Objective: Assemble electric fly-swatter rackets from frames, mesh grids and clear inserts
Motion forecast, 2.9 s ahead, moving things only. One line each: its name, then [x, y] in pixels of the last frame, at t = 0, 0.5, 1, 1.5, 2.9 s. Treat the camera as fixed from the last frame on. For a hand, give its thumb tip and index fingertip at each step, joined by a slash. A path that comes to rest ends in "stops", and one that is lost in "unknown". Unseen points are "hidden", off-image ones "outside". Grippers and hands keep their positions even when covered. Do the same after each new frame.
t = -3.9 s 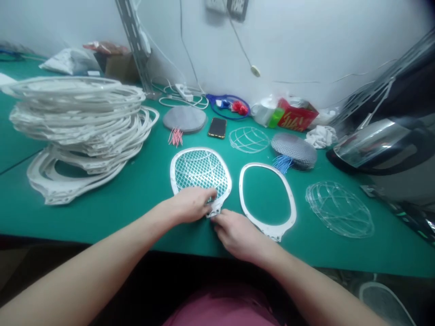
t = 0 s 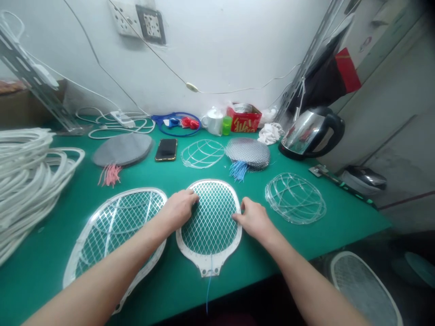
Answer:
metal mesh grid with blue wire: [209, 218] [212, 209] stops
clear ribbed plastic insert: hidden hidden [288, 192] [291, 192] [259, 189]
left hand: [192, 202]/[197, 202] [208, 235]/[205, 209] [204, 237]/[203, 227] [201, 245]/[202, 230] [207, 254]/[207, 231]
right hand: [236, 214]/[241, 211] [252, 202]/[250, 201] [315, 187]/[316, 188] [310, 181]/[307, 177] [278, 164]/[282, 163]

